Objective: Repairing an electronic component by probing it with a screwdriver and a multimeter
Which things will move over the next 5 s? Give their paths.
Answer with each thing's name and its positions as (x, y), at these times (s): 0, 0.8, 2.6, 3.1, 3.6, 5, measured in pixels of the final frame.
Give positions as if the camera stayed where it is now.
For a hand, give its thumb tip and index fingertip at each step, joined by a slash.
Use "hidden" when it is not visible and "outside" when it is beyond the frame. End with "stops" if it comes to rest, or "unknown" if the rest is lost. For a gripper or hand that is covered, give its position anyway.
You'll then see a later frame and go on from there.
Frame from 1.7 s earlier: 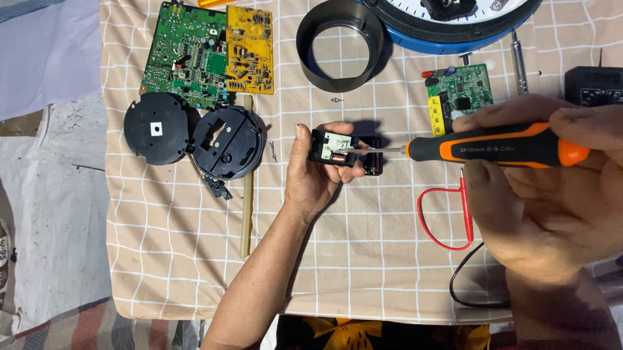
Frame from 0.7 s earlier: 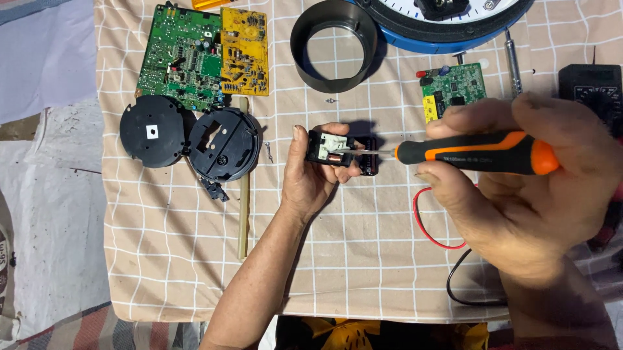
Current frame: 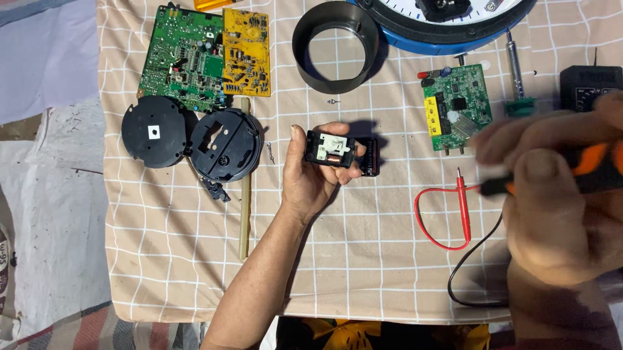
orange and black screwdriver: (531, 180) (378, 165) (426, 152) (424, 153) (427, 157) (544, 172)
small black and white mechanism with copper coil: (329, 150) (336, 150) (372, 125) (370, 126) (371, 133) (349, 142)
left hand: (296, 128)/(346, 128) (282, 123)/(329, 112) unknown
right hand: (542, 160)/(599, 100) (345, 176)/(342, 127) (380, 155)/(396, 98) (381, 157)/(397, 96) (382, 167)/(396, 105) outside/(604, 141)

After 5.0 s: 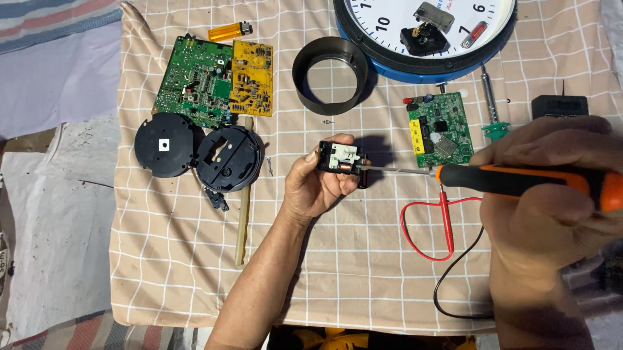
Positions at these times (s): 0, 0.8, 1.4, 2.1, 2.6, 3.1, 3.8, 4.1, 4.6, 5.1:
orange and black screwdriver: (487, 180) (458, 167) (451, 167) (463, 173) (468, 158) (459, 161) (460, 167) (453, 165) stops
right hand: (574, 192)/(534, 157) (465, 158)/(494, 138) (415, 169)/(477, 136) (442, 185)/(496, 139) (442, 165)/(503, 130) (435, 170)/(480, 134) (443, 165)/(471, 142) (436, 166)/(464, 144) (421, 176)/(462, 146) (418, 170)/(463, 142)

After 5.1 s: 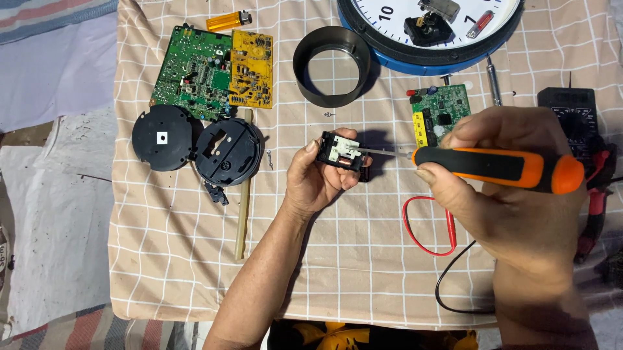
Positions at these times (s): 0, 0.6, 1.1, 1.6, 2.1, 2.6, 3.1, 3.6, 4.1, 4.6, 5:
orange and black screwdriver: (458, 162) (459, 162) (413, 128) (397, 132) (395, 131) (394, 131) (388, 133) (396, 135) (421, 129) (559, 85) outside
small black and white mechanism with copper coil: (342, 151) (337, 149) (301, 124) (305, 125) (309, 126) (311, 125) (311, 124) (311, 125) (303, 125) (303, 122) (275, 110)
left hand: (315, 145)/(353, 134) (311, 143)/(350, 132) (274, 125)/(306, 108) (279, 124)/(310, 109) (283, 123)/(314, 109) (284, 123)/(316, 109) (284, 123)/(317, 109) (285, 123)/(316, 108) (280, 124)/(309, 108) (276, 123)/(305, 107) (248, 113)/(278, 95)
right hand: (424, 164)/(471, 134) (430, 171)/(472, 138) (393, 136)/(413, 114) (380, 143)/(395, 120) (379, 144)/(394, 120) (379, 143)/(392, 120) (373, 144)/(388, 124) (384, 140)/(402, 121) (400, 141)/(427, 117) (541, 90)/(604, 67) outside

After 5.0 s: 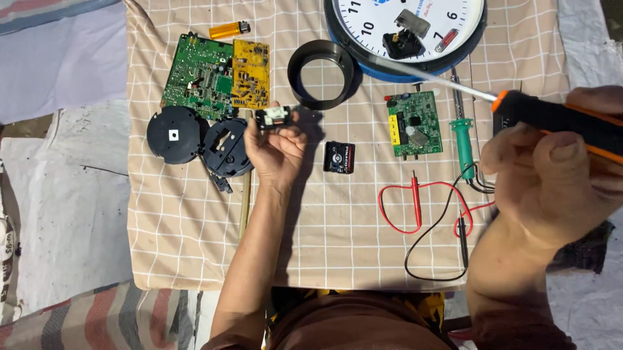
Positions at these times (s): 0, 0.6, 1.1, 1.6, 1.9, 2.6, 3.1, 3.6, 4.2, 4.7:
orange and black screwdriver: (533, 112) (400, 223) (406, 259) (406, 271) (400, 259) (400, 257) (408, 262) (405, 257) (425, 266) (477, 214)
small black and white mechanism with copper coil: (274, 118) (345, 181) (350, 180) stops
left hand: (253, 120)/(277, 104) (325, 179)/(351, 169) (331, 178)/(357, 166) stops
right hand: (562, 136)/(582, 109) (397, 243)/(410, 227) (397, 272)/(406, 257) (392, 276)/(404, 269) (388, 266)/(401, 257) (389, 261)/(399, 253) (396, 265)/(407, 259) (394, 261)/(404, 254) (412, 273)/(425, 264) (478, 223)/(492, 212)

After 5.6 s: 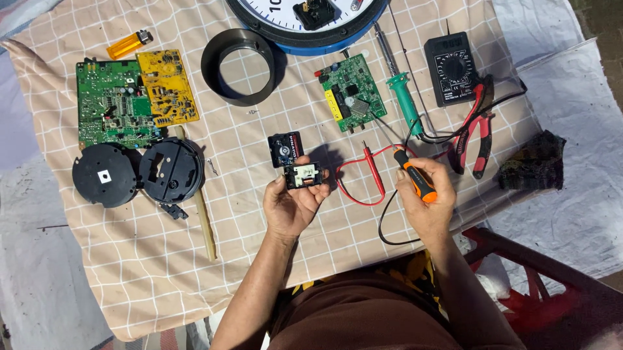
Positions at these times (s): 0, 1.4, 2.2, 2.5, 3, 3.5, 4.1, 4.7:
orange and black screwdriver: (407, 166) (406, 172) (404, 148) (416, 155) (413, 158) (410, 175) (394, 193) (412, 159)
small black and white mechanism with copper coil: (303, 175) (304, 177) (308, 174) (310, 172) (319, 165) (323, 148) (315, 145) (320, 140)
left hand: (280, 178)/(306, 157) (279, 181)/(306, 160) (284, 178)/(310, 159) (286, 177)/(317, 173) (298, 172)/(329, 171) (310, 158)/(320, 154) (309, 159)/(316, 153) (313, 149)/(321, 153)
right hand: (401, 171)/(414, 160) (397, 178)/(408, 165) (395, 162)/(400, 148) (411, 167)/(427, 152) (408, 172)/(420, 157) (410, 189)/(421, 173) (399, 205)/(409, 190) (408, 172)/(419, 156)

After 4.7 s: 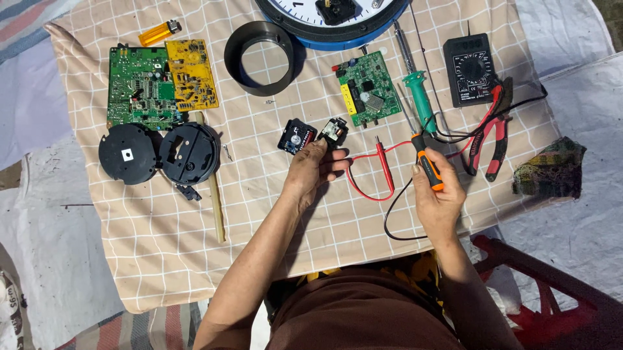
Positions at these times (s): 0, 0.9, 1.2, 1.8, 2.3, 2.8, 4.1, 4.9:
orange and black screwdriver: (422, 154) (403, 171) (393, 180) (386, 177) (385, 176) (386, 179) (346, 177) (374, 174)
left hand: (325, 139)/(333, 145) (343, 154)/(312, 112) (342, 148)/(319, 99) (311, 165)/(284, 105) (309, 168)/(294, 109) (299, 165)/(277, 113) (297, 162)/(273, 112) (300, 162)/(266, 114)
right hand: (417, 167)/(430, 151) (405, 186)/(419, 170) (394, 194)/(406, 179) (387, 190)/(397, 176) (386, 188)/(395, 176) (386, 190)/(395, 176) (348, 188)/(356, 177) (376, 191)/(388, 177)

